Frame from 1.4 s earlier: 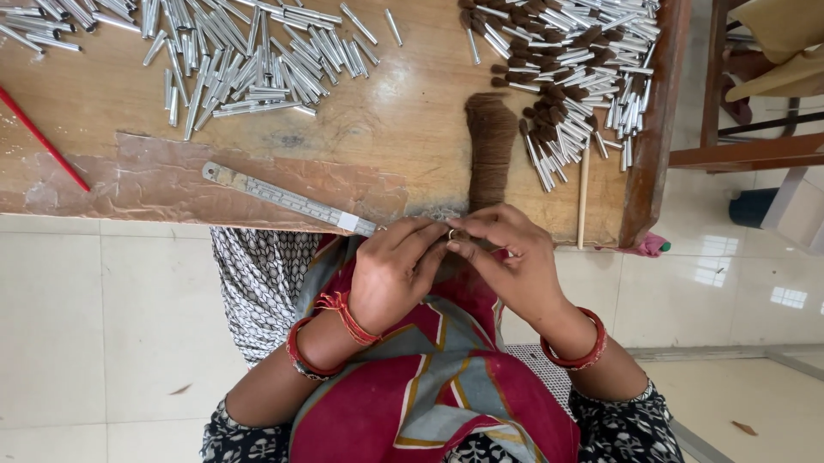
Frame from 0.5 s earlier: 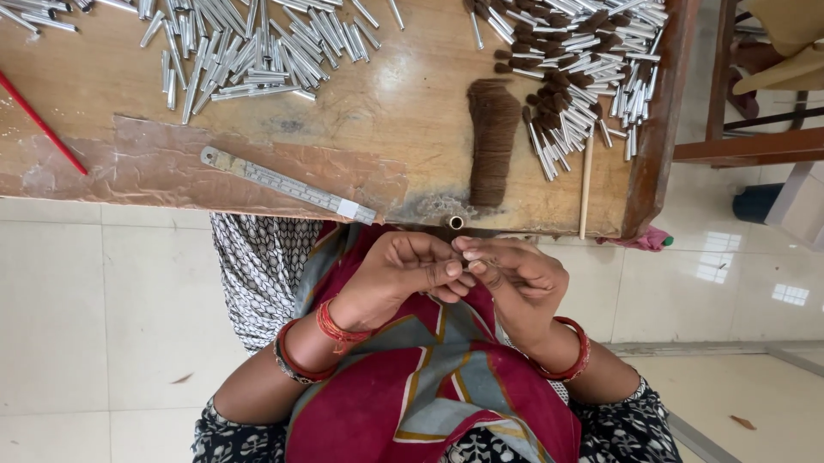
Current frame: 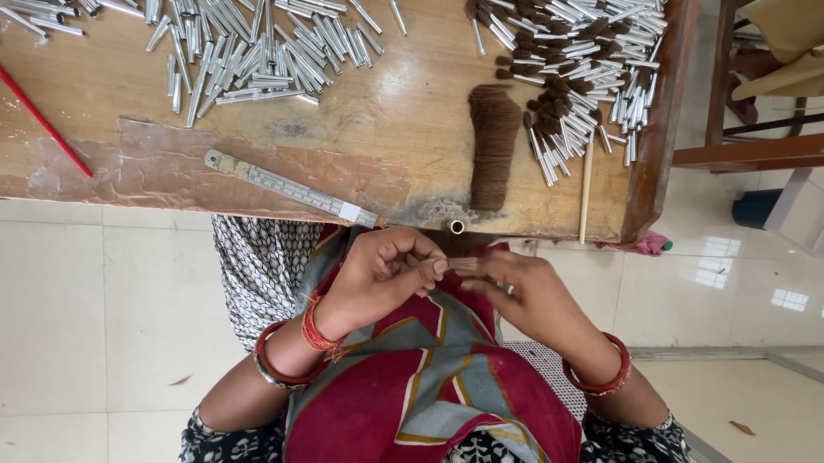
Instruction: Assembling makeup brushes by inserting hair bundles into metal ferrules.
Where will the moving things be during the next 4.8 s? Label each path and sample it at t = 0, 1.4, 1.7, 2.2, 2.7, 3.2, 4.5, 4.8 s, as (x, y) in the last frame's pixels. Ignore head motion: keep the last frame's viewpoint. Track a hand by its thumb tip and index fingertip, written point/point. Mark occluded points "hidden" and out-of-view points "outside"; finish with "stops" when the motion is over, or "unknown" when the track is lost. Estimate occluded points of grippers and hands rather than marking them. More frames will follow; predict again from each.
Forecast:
brown hair tuft: (461, 265) (473, 263) (464, 262) (471, 270) (466, 260) (470, 265) (484, 255) (479, 253)
silver metal ferrule: hidden hidden (452, 260) (463, 271) (457, 257) (459, 260) (467, 253) (472, 246)
left hand: (440, 266)/(440, 266) (324, 136)/(322, 130) (438, 256)/(446, 246) (449, 259)/(447, 257) (438, 251)/(435, 245) (440, 255)/(440, 248) (435, 253)/(431, 240) (447, 243)/(444, 238)
right hand: (475, 291)/(470, 280) (492, 268)/(487, 255) (485, 274)/(484, 264) (481, 274)/(485, 265) (472, 268)/(470, 251) (475, 274)/(471, 246) (475, 278)/(493, 243) (481, 259)/(486, 236)

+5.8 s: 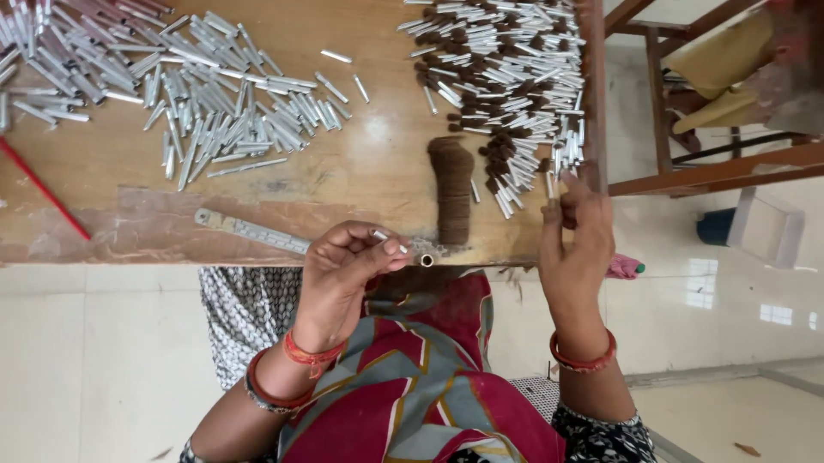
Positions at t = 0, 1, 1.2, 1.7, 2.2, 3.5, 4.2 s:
wooden stick: (551, 195) (479, 285) (496, 261) (542, 213) stops
brown hair tuft: hidden hidden (398, 224) (438, 255) (437, 266) (386, 286) (351, 270)
silver metal ferrule: (390, 242) (419, 254) (403, 234) (432, 264) (432, 273) (398, 290) (363, 274)
left hand: (384, 246)/(383, 238) (412, 257)/(406, 247) (404, 250)/(399, 233) (419, 276)/(427, 261) (431, 289)/(432, 272) (348, 309)/(355, 283) (313, 284)/(320, 255)
right hand: (554, 207)/(570, 179) (459, 284)/(450, 264) (501, 271)/(487, 245) (464, 265)/(463, 242) (443, 277)/(439, 264) (407, 297)/(402, 283) (379, 284)/(369, 270)

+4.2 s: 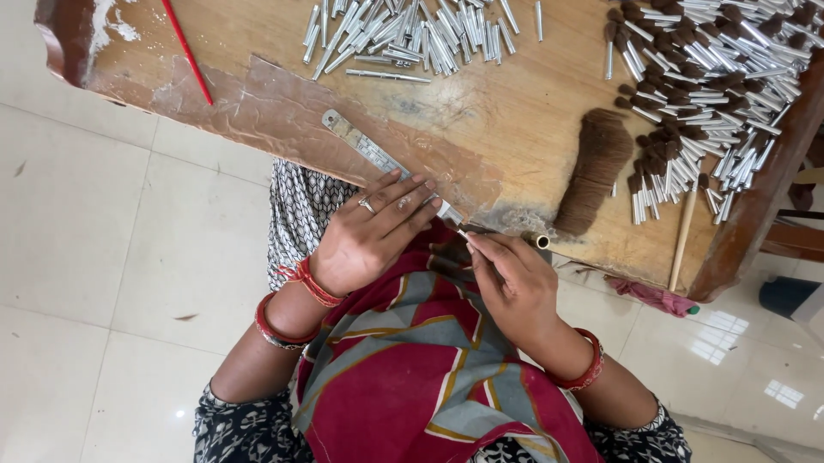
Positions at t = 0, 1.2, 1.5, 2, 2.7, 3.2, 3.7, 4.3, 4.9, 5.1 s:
brown hair tuft: hidden hidden hidden (567, 242) (550, 251) (549, 284) (538, 287) (541, 248) stops
left hand: (414, 227)/(435, 199) (570, 221)/(631, 148) (560, 225)/(626, 144) (558, 235)/(623, 150) (553, 211)/(574, 154) (533, 291)/(540, 274) (532, 295)/(531, 296) (524, 251)/(544, 229) (521, 254)/(548, 210) (520, 253)/(556, 197)
right hand: (474, 250)/(473, 232) (584, 265)/(568, 234) (565, 264)/(570, 245) (559, 261)/(563, 250) (556, 272)/(557, 250) (560, 291)/(561, 280) (538, 303)/(550, 287) (554, 260)/(559, 250) (535, 274)/(563, 243) (534, 275)/(564, 243)

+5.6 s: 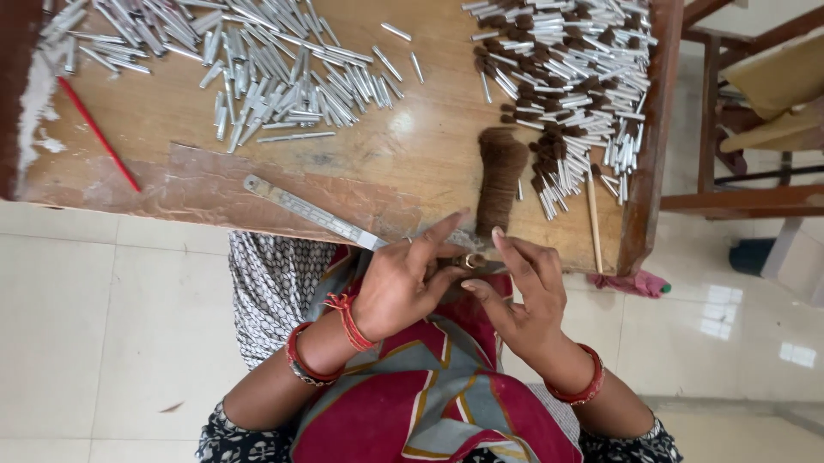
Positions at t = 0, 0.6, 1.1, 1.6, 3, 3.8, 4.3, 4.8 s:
brown hair tuft: (474, 258) (475, 253) (474, 249) (472, 251) (476, 284) (473, 295) (467, 295) (481, 290)
left hand: (456, 270)/(457, 209) (466, 276)/(458, 238) (472, 274)/(459, 250) (461, 267)/(459, 254) (463, 282)/(474, 288) (462, 294)/(461, 294) (461, 296)/(465, 296) (306, 128)/(301, 126)
right hand: (468, 281)/(497, 234) (483, 263)/(481, 242) (487, 265)/(480, 241) (475, 276)/(479, 242) (490, 288)/(488, 278) (480, 307)/(482, 278) (481, 304)/(475, 288) (496, 292)/(495, 280)

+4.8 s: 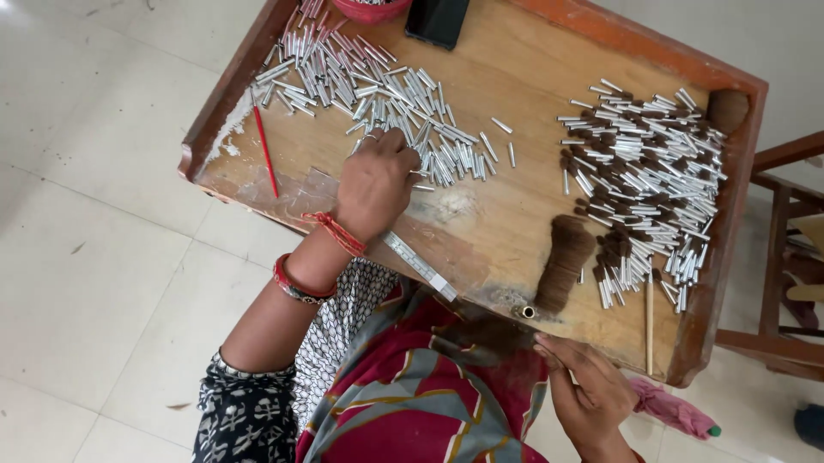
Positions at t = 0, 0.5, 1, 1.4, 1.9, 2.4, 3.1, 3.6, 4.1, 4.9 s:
silver metal ferrule: hidden (491, 262) (530, 343) (532, 347) (523, 343) (524, 335) (523, 339) (524, 339) (530, 334) (519, 310)
left hand: (413, 171)/(410, 168) (490, 268)/(504, 250) (518, 325)/(517, 321) (521, 330)/(520, 328) (515, 326)/(512, 324) (510, 323)/(509, 317) (509, 328)/(508, 318) (510, 330)/(508, 322) (511, 330)/(508, 320) (516, 317)/(520, 305)
right hand: (545, 347)/(548, 334) (548, 342)/(549, 331) (544, 353)/(551, 344) (541, 355)/(549, 347) (537, 352)/(544, 337) (540, 345)/(544, 325) (522, 360)/(556, 308) (544, 360)/(550, 336) (525, 362)/(546, 333) (628, 315)/(645, 299)

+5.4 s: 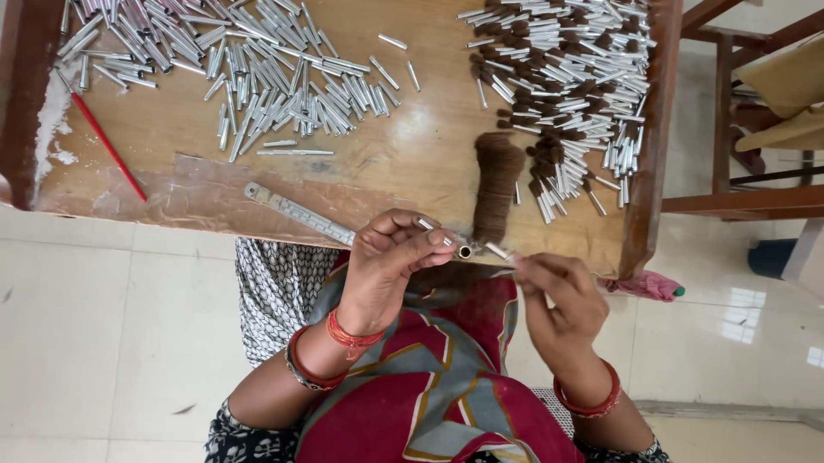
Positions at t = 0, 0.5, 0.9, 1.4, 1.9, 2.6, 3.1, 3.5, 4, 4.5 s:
wooden stick: (534, 273) (514, 285) (541, 263) (598, 215) stops
brown hair tuft: hidden hidden (438, 216) (479, 253) (479, 261) (465, 276) (402, 260) (391, 256) (393, 261) hidden
silver metal ferrule: (435, 231) (451, 246) (441, 229) (474, 261) (476, 268) (466, 282) (413, 267) (400, 263) (404, 267) hidden
left hand: (429, 237)/(431, 227) (438, 248)/(434, 234) (440, 247)/(436, 228) (469, 276)/(469, 259) (473, 282)/(471, 265) (427, 301)/(434, 284) (354, 266)/(366, 240) (353, 267)/(365, 239) (375, 269)/(371, 244) (475, 226)/(479, 180)
right hand: (533, 272)/(528, 256) (505, 287)/(494, 267) (539, 273)/(529, 244) (496, 265)/(499, 250) (487, 269)/(488, 262) (469, 291)/(471, 279) (426, 279)/(417, 265) (412, 275)/(404, 261) (421, 281)/(413, 266) (583, 193)/(587, 176)

